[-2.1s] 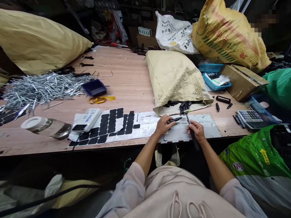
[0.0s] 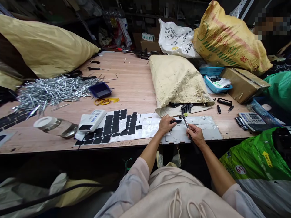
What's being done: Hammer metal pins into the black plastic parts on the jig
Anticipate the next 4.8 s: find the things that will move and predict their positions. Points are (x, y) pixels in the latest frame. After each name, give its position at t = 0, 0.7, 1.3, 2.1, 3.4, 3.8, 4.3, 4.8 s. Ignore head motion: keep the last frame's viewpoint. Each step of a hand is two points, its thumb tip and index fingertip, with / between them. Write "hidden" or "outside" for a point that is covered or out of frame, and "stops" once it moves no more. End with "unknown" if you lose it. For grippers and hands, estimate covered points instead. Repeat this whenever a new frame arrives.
black plastic part: (175, 121) (174, 120) (173, 149) hidden hidden hidden hidden hidden
black plastic part: hidden hidden hidden hidden (176, 122) (175, 121) (173, 124) (171, 150)
left hand: (176, 123)/(175, 120) (176, 123)/(176, 120) (174, 151)/(174, 150) (177, 104)/(177, 104) (177, 123)/(176, 121) (177, 123)/(176, 121) (176, 125)/(175, 125) (176, 150)/(174, 147)

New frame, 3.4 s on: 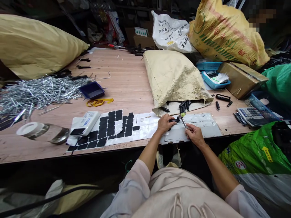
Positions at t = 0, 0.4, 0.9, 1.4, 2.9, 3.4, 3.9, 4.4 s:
black plastic part: (174, 121) (173, 120) (172, 123) (171, 150) hidden hidden hidden hidden
black plastic part: hidden hidden hidden hidden (173, 120) (173, 120) (174, 120) (173, 153)
left hand: (176, 122)/(175, 119) (176, 122)/(175, 120) (175, 124)/(173, 124) (176, 150)/(174, 147) (175, 121)/(175, 119) (175, 121)/(175, 119) (176, 121)/(175, 119) (174, 154)/(176, 154)
right hand: (185, 129)/(184, 125) (183, 128)/(182, 124) (188, 122)/(187, 119) (189, 122)/(188, 119) (189, 126)/(187, 121) (185, 128)/(183, 124) (186, 127)/(184, 122) (190, 123)/(188, 120)

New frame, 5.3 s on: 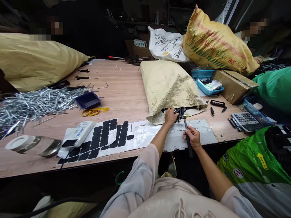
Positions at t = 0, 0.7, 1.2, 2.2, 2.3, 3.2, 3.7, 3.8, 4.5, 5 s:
small hammer with black handle: (187, 134) (183, 135) (182, 135) (188, 134) (188, 134) (188, 133) (187, 134) (187, 134) (184, 133) (184, 132)
black plastic part: (176, 111) (170, 127) (170, 127) (172, 157) (168, 161) hidden hidden hidden hidden hidden
left hand: (178, 113)/(176, 110) (171, 128)/(171, 125) (171, 128)/(171, 126) (171, 158)/(172, 156) (167, 164)/(168, 162) (172, 123)/(171, 122) (172, 126)/(173, 124) stops
right hand: (186, 130)/(185, 126) (181, 135)/(180, 130) (180, 136)/(178, 131) (186, 129)/(185, 127) (185, 130)/(185, 127) (187, 128)/(186, 126) (185, 130)/(184, 126) (184, 131)/(183, 127) (181, 133)/(180, 129) (182, 131)/(181, 127)

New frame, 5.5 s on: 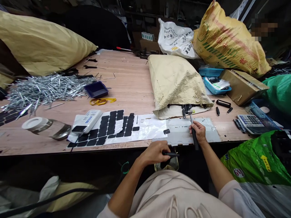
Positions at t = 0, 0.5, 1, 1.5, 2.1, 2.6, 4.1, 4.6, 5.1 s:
small hammer with black handle: (193, 129) (194, 129) (193, 128) (189, 128) (185, 127) (190, 131) (190, 129) stops
black plastic part: hidden hidden (181, 113) (176, 118) (175, 117) (175, 121) hidden hidden hidden
black plastic part: hidden hidden hidden hidden hidden hidden hidden (174, 110) (176, 118)
left hand: (168, 155)/(170, 154) (181, 133)/(179, 133) (181, 115)/(179, 114) (178, 119)/(177, 117) (178, 119)/(177, 117) (176, 122)/(175, 123) (170, 105)/(169, 104) (174, 112)/(173, 110) (176, 119)/(176, 116)
right hand: (192, 124)/(191, 122) (193, 123)/(192, 121) (193, 123)/(192, 121) (187, 126)/(186, 123) (184, 127)/(182, 123) (188, 124)/(187, 121) (189, 123)/(187, 121) (189, 124)/(188, 122) (186, 125)/(185, 121)

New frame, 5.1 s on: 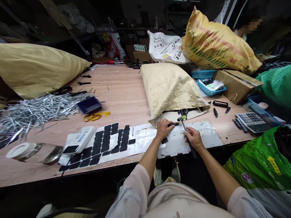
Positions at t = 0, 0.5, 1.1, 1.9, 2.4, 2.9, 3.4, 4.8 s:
black plastic part: (173, 124) (173, 124) (172, 124) (169, 170) hidden hidden hidden hidden
black plastic part: hidden hidden hidden hidden hidden (177, 111) (172, 126) (172, 124)
left hand: (174, 125)/(173, 123) (174, 124)/(174, 123) (173, 125)/(174, 123) (171, 169)/(170, 169) (178, 130)/(177, 130) (177, 114)/(176, 115) (172, 127)/(172, 124) (172, 126)/(173, 124)
right hand: (184, 132)/(183, 127) (183, 132)/(182, 126) (181, 133)/(178, 129) (188, 128)/(186, 127) (190, 126)/(188, 126) (190, 126)/(188, 125) (185, 131)/(184, 127) (186, 131)/(185, 128)

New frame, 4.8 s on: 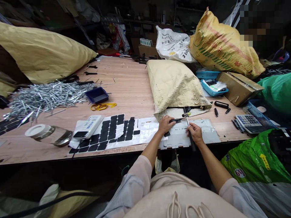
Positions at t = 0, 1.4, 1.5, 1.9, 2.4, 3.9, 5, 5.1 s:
black plastic part: hidden (184, 111) (182, 115) (173, 122) (174, 122) (170, 156) hidden hidden
left hand: (175, 121)/(175, 119) (185, 113)/(183, 113) (182, 117)/(181, 116) (175, 125)/(174, 121) (175, 124)/(174, 122) (172, 160)/(173, 155) (176, 126)/(175, 123) (176, 125)/(175, 123)

